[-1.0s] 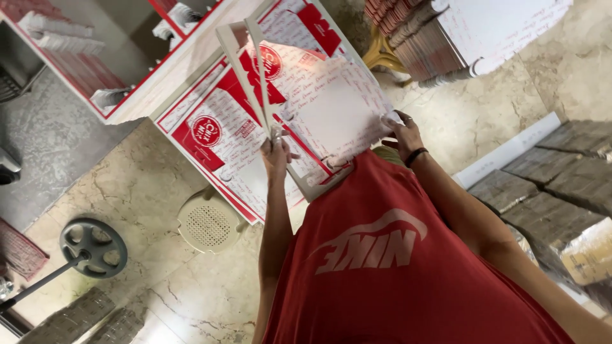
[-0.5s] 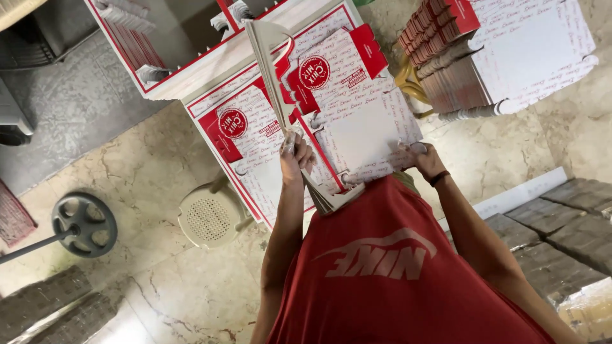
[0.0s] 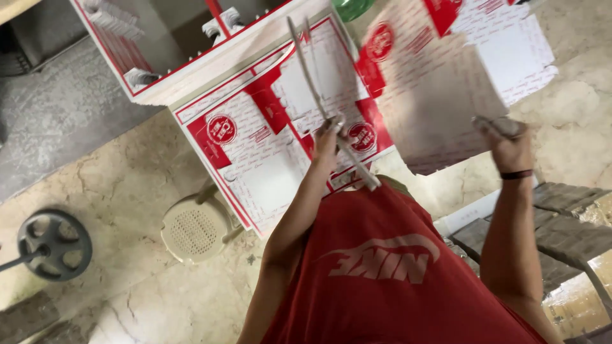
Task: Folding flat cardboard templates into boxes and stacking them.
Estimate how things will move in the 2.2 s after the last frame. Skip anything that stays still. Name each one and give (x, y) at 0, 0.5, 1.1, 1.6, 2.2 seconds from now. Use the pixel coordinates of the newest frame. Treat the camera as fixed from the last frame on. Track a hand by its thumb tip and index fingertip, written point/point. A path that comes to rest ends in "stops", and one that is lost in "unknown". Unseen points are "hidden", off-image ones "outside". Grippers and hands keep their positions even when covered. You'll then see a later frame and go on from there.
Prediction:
bunch of red and white printed box templates: (432, 81) (546, 19) (491, 17) (481, 26) (485, 27)
left hand: (342, 119)/(345, 120) (425, 37)/(432, 47) (443, 14)/outside (426, 9)/outside (379, 116)/(369, 95)
right hand: (472, 123)/(474, 117) outside (544, 66)/(559, 49) (541, 56)/(541, 48) (517, 80)/(523, 79)

